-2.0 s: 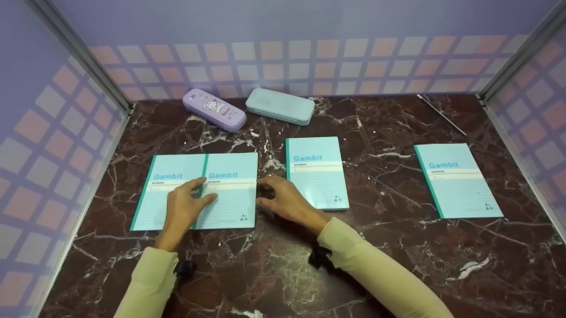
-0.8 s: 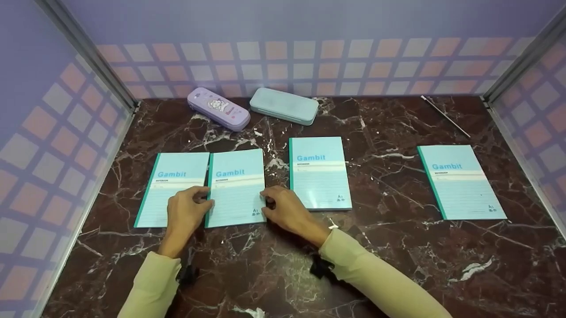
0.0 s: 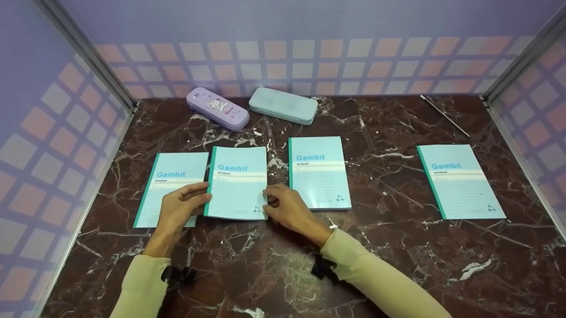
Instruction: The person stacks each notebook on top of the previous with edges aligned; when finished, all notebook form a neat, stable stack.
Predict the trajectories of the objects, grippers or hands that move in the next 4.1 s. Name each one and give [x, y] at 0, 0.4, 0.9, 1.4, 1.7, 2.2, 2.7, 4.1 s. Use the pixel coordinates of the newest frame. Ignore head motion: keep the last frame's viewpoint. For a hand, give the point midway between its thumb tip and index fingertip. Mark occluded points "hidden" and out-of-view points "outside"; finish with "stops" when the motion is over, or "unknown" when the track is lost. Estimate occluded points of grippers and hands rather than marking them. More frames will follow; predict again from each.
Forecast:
light blue Gambit notebook: [237, 183] [237, 180] [238, 179] [257, 169] [271, 164] [294, 159] [309, 161] [317, 170]
left hand: [206, 185] [204, 184] [206, 186] [226, 185] [240, 183] [263, 180] [280, 180] [291, 188]
right hand: [261, 197] [261, 193] [262, 188] [281, 177] [295, 175] [318, 174] [333, 176] [342, 187]

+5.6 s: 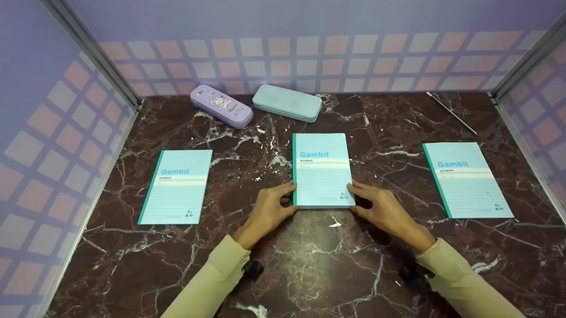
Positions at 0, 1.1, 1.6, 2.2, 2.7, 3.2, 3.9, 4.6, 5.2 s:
left hand: [293, 192] [293, 191] [286, 187] [256, 179] [233, 175] [197, 172] [161, 180] [145, 194] [147, 199]
right hand: [347, 193] [347, 192] [338, 178] [309, 177] [286, 179] [262, 184] [235, 189] [208, 196] [207, 200]

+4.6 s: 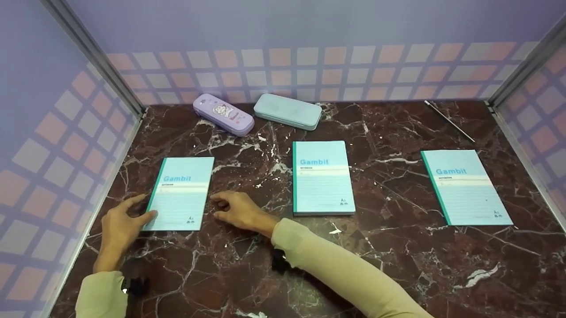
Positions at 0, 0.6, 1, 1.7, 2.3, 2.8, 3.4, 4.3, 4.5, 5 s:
light blue Gambit notebook: [179, 193] [178, 193] [181, 192] [179, 188] [185, 187] [196, 179] [220, 166] [272, 157] [284, 158] [306, 161]
left hand: [148, 200] [149, 206] [150, 205] [147, 197] [153, 199] [164, 192] [188, 185] [241, 175] [253, 176] [276, 178]
right hand: [210, 202] [209, 207] [210, 206] [210, 203] [212, 193] [223, 184] [248, 172] [299, 169] [310, 171] [332, 175]

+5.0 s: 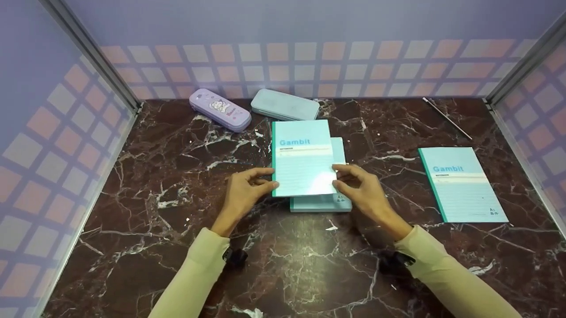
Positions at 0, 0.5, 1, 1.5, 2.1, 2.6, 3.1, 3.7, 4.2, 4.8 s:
light blue Gambit notebook: [303, 157] [317, 162] [321, 167] [320, 169] stops
left hand: [273, 174] [288, 177] [295, 182] [293, 185] [294, 188] [293, 195] [292, 195] [293, 195] [311, 180] [344, 171]
right hand: [329, 172] [342, 177] [346, 183] [343, 187] [344, 191] [345, 193] [345, 194] [346, 194] [371, 182] [422, 173]

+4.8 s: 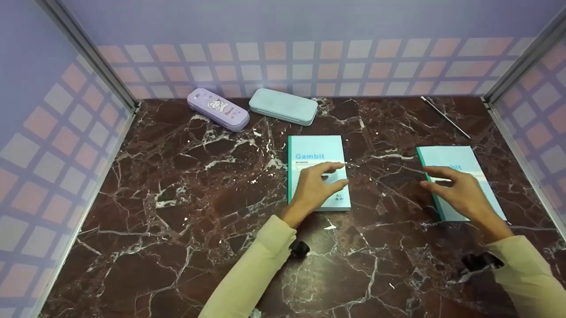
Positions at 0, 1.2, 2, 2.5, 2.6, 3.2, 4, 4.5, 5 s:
light blue Gambit notebook: [460, 182] [460, 182] [457, 182] [453, 181] [451, 180] [446, 178] [441, 175] [434, 168] [409, 158]
left hand: [342, 170] [413, 191] [432, 201] [431, 197] [426, 192] [422, 184] [414, 178] [402, 176] [376, 169]
right hand: [420, 172] [486, 186] [483, 191] [480, 192] [478, 192] [470, 191] [467, 191] [460, 186] [437, 174]

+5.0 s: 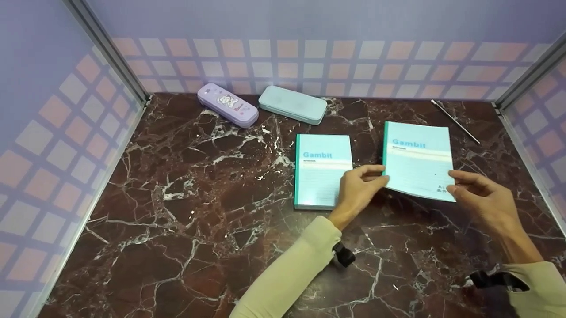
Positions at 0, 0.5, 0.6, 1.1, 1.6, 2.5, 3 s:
light blue Gambit notebook: [419, 160] [385, 153] [379, 151] [350, 152] [334, 157] [326, 165] [326, 168]
left hand: [384, 170] [350, 172] [343, 172] [316, 175] [303, 178] [294, 184] [297, 188]
right hand: [446, 178] [413, 171] [407, 170] [377, 169] [360, 174] [349, 181] [351, 187]

